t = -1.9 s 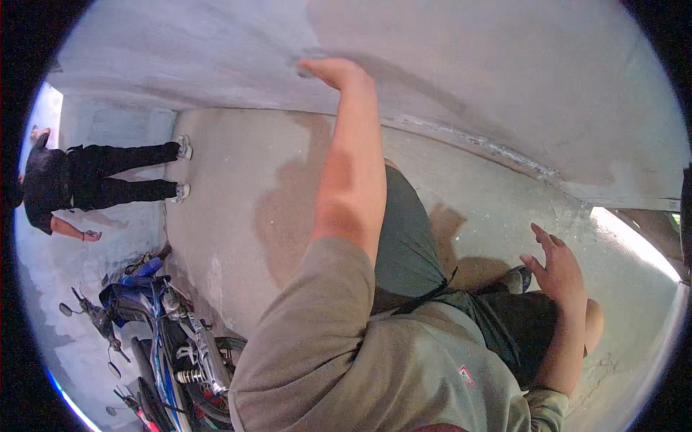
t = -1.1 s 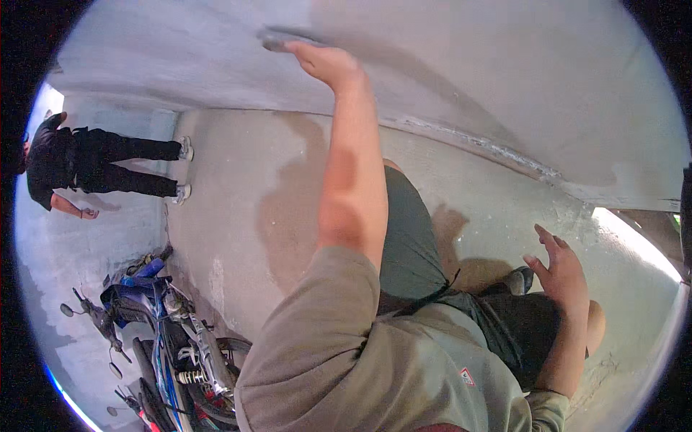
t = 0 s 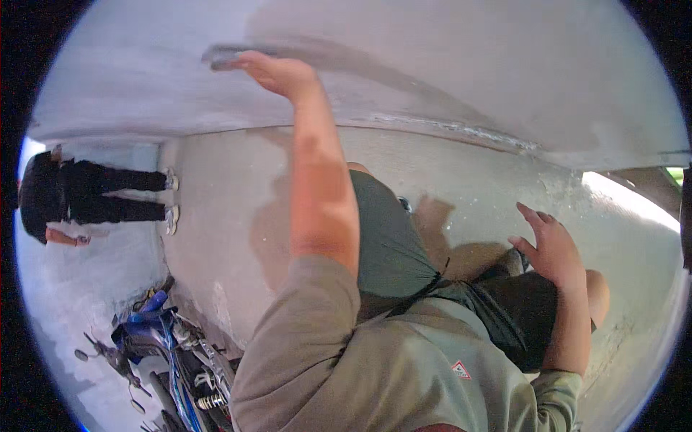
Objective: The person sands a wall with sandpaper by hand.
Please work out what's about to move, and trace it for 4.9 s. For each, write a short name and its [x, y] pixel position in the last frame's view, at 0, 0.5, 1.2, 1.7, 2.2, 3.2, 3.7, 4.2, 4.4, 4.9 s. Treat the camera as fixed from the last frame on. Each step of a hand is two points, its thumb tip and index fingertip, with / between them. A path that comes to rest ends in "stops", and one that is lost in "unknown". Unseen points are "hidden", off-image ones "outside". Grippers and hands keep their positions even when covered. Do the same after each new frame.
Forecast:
folded gray sandpaper: [224, 55] [225, 38] [234, 55] outside outside [294, 27] [273, 52] [267, 51] [270, 66] [249, 27]
left hand: [240, 61]/[237, 58] [255, 41]/[232, 42] [262, 40]/[239, 52] [486, 58]/outside [501, 31]/outside [358, 12]/[284, 34] [294, 33]/[262, 56] [291, 34]/[260, 52] [275, 44]/[271, 63] [290, 24]/[248, 36]
right hand: [515, 240]/[523, 204] [513, 240]/[522, 203] [513, 242]/[523, 206] [515, 245]/[529, 206] [497, 238]/[501, 181] [522, 195]/[518, 160] [532, 190]/[528, 156] stops

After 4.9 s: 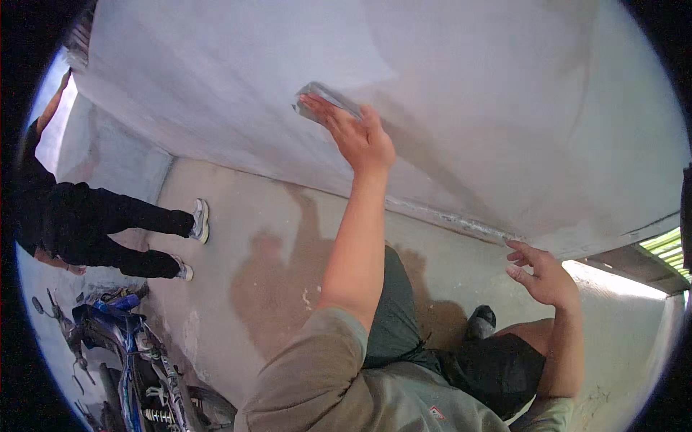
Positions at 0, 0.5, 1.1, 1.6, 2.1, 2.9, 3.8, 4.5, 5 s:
folded gray sandpaper: [319, 99] [316, 114] [307, 113] [306, 111] [306, 111] [317, 143] [351, 90] [344, 111] [373, 96]
left hand: [353, 111]/[313, 105] [335, 122]/[317, 117] [319, 124]/[297, 114] [320, 118]/[301, 119] [322, 117]/[303, 119] [319, 128]/[315, 125] [419, 112]/[347, 93] [398, 114]/[331, 105] [425, 115]/[356, 85]
right hand: [509, 272]/[511, 243] [522, 278]/[525, 249] [519, 280]/[523, 248] [518, 271]/[522, 244] [517, 272]/[520, 244] [519, 270]/[523, 243] [526, 266]/[529, 240] [528, 229]/[541, 240] [541, 228]/[556, 243]

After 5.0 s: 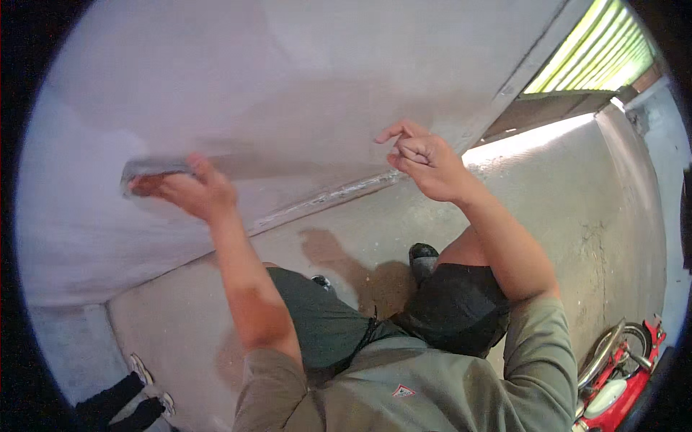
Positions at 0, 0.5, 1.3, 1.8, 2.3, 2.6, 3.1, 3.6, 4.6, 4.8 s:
folded gray sandpaper: [151, 173] [176, 162] [142, 197] [191, 159] [191, 159] [190, 160] [183, 157] [164, 160] [148, 172] [148, 213]
left hand: [201, 151]/[138, 172] [223, 144]/[161, 164] [169, 163]/[140, 191] [248, 141]/[177, 155] [247, 143]/[177, 158] [249, 143]/[176, 161] [250, 156]/[172, 162] [231, 152]/[158, 171] [201, 165]/[142, 188] [162, 176]/[143, 200]
right hand: [389, 160]/[417, 162] [383, 172]/[410, 176] [382, 178]/[400, 177] [382, 206]/[357, 189] [399, 217]/[347, 195] [388, 222]/[344, 202] [385, 196]/[360, 172] [381, 172]/[366, 157] [385, 178]/[373, 158] [389, 180]/[377, 157]

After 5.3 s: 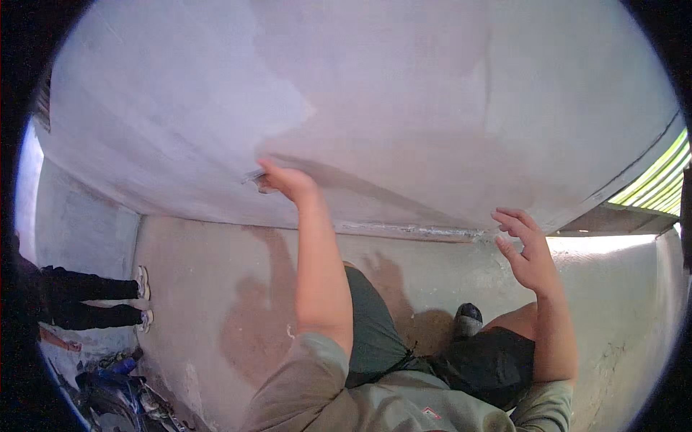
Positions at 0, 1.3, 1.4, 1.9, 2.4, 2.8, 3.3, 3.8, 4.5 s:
folded gray sandpaper: [258, 178] [276, 151] [328, 123] [368, 124] [279, 156] [263, 187] [269, 194] [256, 188] [272, 199]
left hand: [264, 154]/[258, 169] [351, 150]/[279, 146] [407, 166]/[330, 135] [429, 180]/[368, 132] [345, 153]/[283, 146] [251, 173]/[258, 174] [257, 178]/[270, 182] [256, 165]/[254, 176] [259, 185]/[275, 197]
right hand: [497, 239]/[496, 214] [495, 239]/[494, 211] [494, 235]/[494, 207] [496, 242]/[496, 211] [498, 252]/[498, 219] [493, 258]/[493, 222] [492, 256]/[492, 221] [491, 255]/[490, 219] [502, 247]/[496, 213]

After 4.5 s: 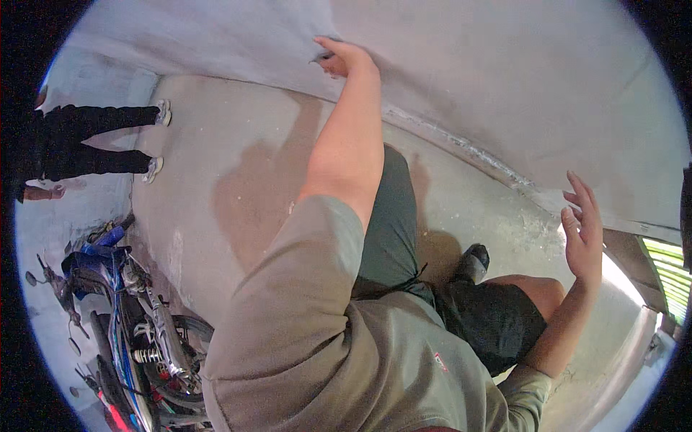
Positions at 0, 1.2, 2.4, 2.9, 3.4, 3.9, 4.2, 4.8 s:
folded gray sandpaper: [322, 58] outside outside outside outside outside [325, 9] [330, 10]
left hand: [313, 38]/[325, 59] [402, 5]/outside [387, 3]/outside [442, 29]/outside [475, 50]/outside [446, 33]/outside outside outside
right hand: [564, 210]/[571, 174] [548, 206]/[561, 174] [548, 204]/[557, 176] [553, 203]/[560, 177] [556, 200]/[563, 176] [559, 205]/[568, 178] [556, 212]/[567, 184] [558, 219]/[570, 189]

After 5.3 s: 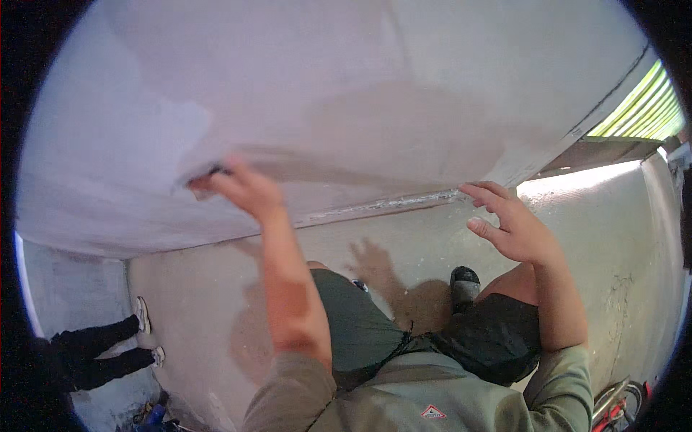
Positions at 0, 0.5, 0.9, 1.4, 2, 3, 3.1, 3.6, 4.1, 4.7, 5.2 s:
folded gray sandpaper: [202, 180] [197, 177] [203, 156] [183, 181] [192, 191] [189, 192] [204, 206] [212, 207] [200, 198] [203, 206] [214, 202]
left hand: [237, 157]/[205, 163] [246, 155]/[200, 163] [269, 157]/[204, 157] [217, 179]/[189, 180] [219, 176]/[189, 181] [198, 187]/[192, 187] [201, 195]/[204, 198] [213, 205]/[224, 192] [194, 198]/[206, 181] [194, 196]/[207, 195] [207, 204]/[214, 204]

